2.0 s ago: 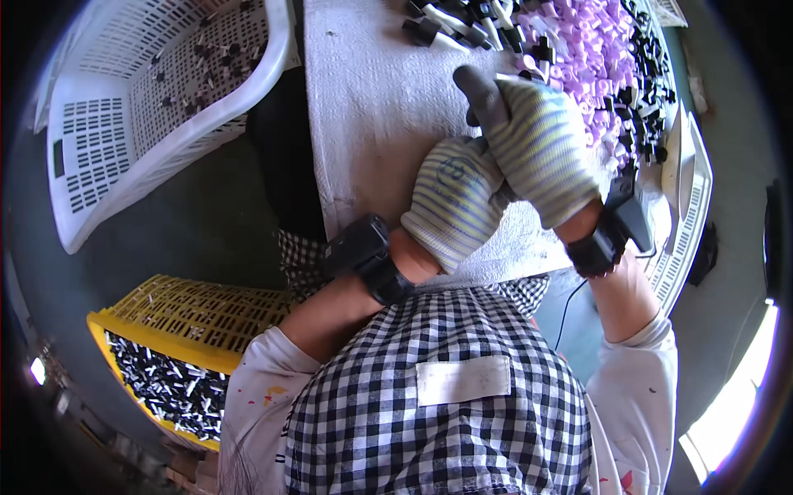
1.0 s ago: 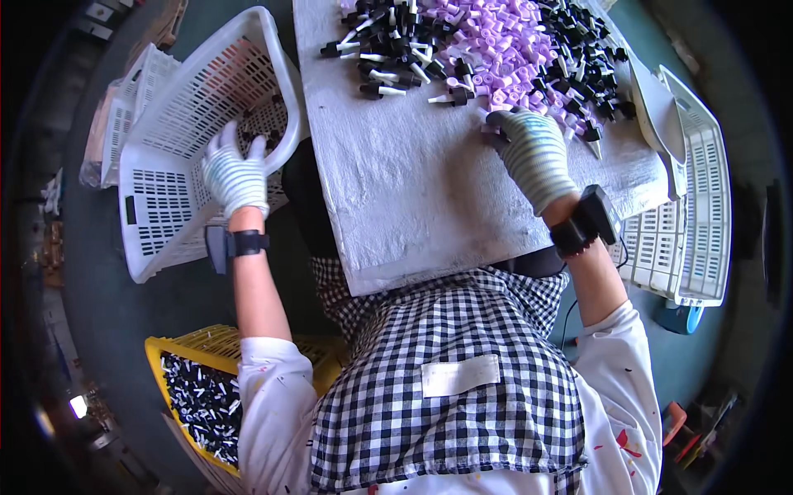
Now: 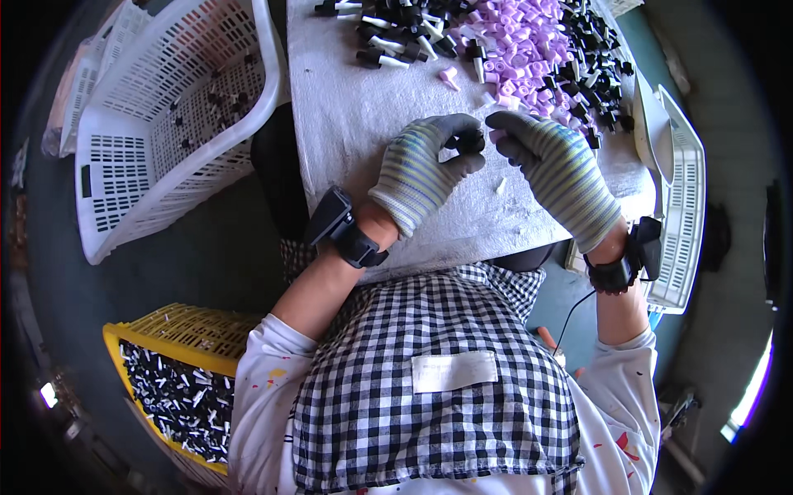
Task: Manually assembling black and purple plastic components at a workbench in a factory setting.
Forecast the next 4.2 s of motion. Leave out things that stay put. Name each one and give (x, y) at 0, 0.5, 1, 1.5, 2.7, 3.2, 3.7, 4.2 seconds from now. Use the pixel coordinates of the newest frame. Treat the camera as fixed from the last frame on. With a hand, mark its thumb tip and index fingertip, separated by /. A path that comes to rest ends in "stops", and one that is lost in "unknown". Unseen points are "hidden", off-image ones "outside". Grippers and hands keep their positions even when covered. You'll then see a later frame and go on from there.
black pump with white stem: (467, 141) (476, 155) (481, 162) (474, 170) hidden hidden hidden hidden
black pump with white stem: (375, 58) (375, 58) (375, 58) (375, 58) (375, 58) (409, 107) (431, 138) (459, 144)
purple nozzle cap: hidden hidden hidden hidden hidden hidden (498, 153) (484, 141)
left hand: (482, 164)/(478, 131) (489, 169)/(480, 144) (494, 174)/(485, 148) (492, 182)/(480, 154) (294, 99)/(280, 72) (405, 108)/(397, 87) (431, 147)/(436, 118) (454, 159)/(464, 120)
right hand: (503, 140)/(494, 121) (504, 147)/(486, 132) (503, 160)/(485, 140) (422, 99)/(444, 130) (506, 132)/(513, 125) (509, 165)/(504, 148) (498, 162)/(496, 146) (491, 146)/(486, 127)

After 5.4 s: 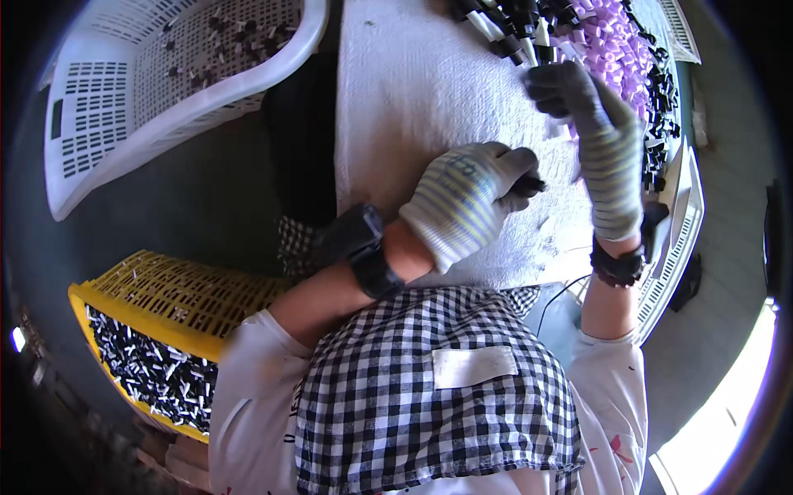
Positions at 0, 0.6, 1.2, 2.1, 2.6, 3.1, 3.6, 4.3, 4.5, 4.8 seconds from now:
black pump with white stem: (528, 186) (488, 192) (522, 182) (525, 185) (525, 184) (525, 183) (527, 195) hidden hidden hidden
purple nozzle cap: hidden hidden (555, 178) hidden hidden (547, 178) (546, 192) hidden hidden hidden
left hand: (529, 199)/(530, 172) (487, 208)/(496, 167) (523, 200)/(523, 163) (528, 196)/(527, 168) (508, 212)/(505, 187) (520, 198)/(524, 164) (513, 204)/(528, 169) (373, 21)/outside (450, 32)/outside (454, 48)/(454, 17)
right hand: (568, 84)/(542, 74) (562, 144)/(559, 124) (558, 198)/(556, 166) (531, 99)/(508, 110) (503, 95)/(494, 144) (622, 140)/(566, 126) (602, 137)/(549, 134) (541, 91)/(529, 73) (535, 94)/(531, 84) (535, 127)/(543, 118)

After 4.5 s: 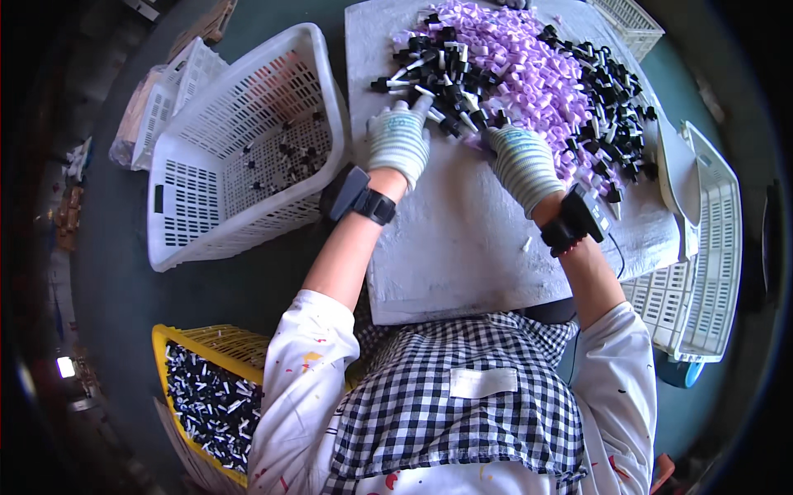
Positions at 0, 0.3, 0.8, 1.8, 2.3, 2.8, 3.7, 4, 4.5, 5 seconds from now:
black pump with white stem: hidden (423, 135) (429, 119) (493, 216) (503, 216) hidden hidden (499, 207) (285, 179) hidden
purple nozzle cap: hidden hidden hidden hidden (522, 209) hidden hidden (516, 196) (290, 161) hidden
purple nozzle cap: (470, 142) (470, 142) (470, 142) (470, 142) (470, 142) (470, 142) (470, 142) (470, 142) (470, 142) (487, 159)
left hand: (422, 132)/(424, 101) (426, 143)/(421, 121) (441, 132)/(428, 118) (500, 228)/(496, 206) (505, 226)/(501, 209) (505, 235)/(504, 215) (507, 242)/(502, 228) (505, 221)/(498, 200) (299, 182)/(283, 173) (425, 138)/(440, 115)
right hand: (494, 152)/(490, 145) (501, 176)/(508, 167) (522, 182)/(517, 165) (507, 213)/(493, 199) (486, 162)/(489, 161) (469, 172)/(488, 201) (452, 157)/(474, 195) (530, 117)/(497, 136) (482, 156)/(486, 137) (485, 175)/(489, 172)

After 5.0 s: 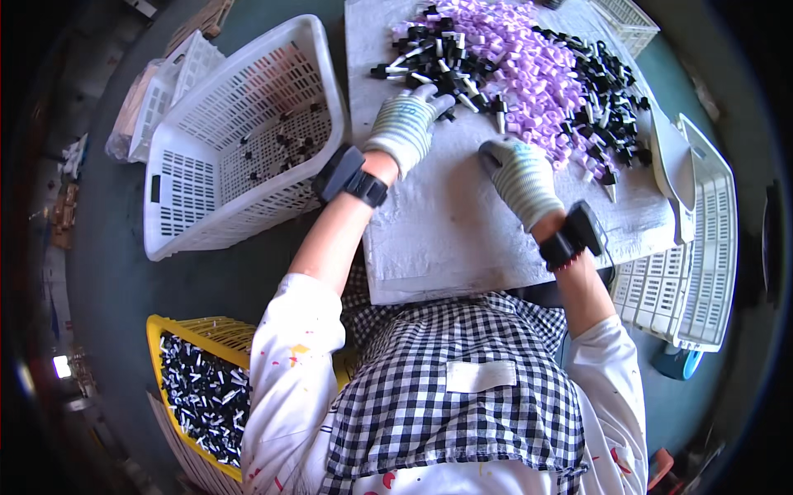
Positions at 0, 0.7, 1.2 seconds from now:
black pump with white stem: (444, 110) (497, 179) (491, 184)
purple nozzle cap: (484, 140) (514, 168) hidden
left hand: (428, 122)/(443, 100) (505, 191)/(502, 169) (506, 194)/(502, 170)
right hand: (486, 158)/(490, 156) (520, 174)/(513, 157) (504, 178)/(498, 168)

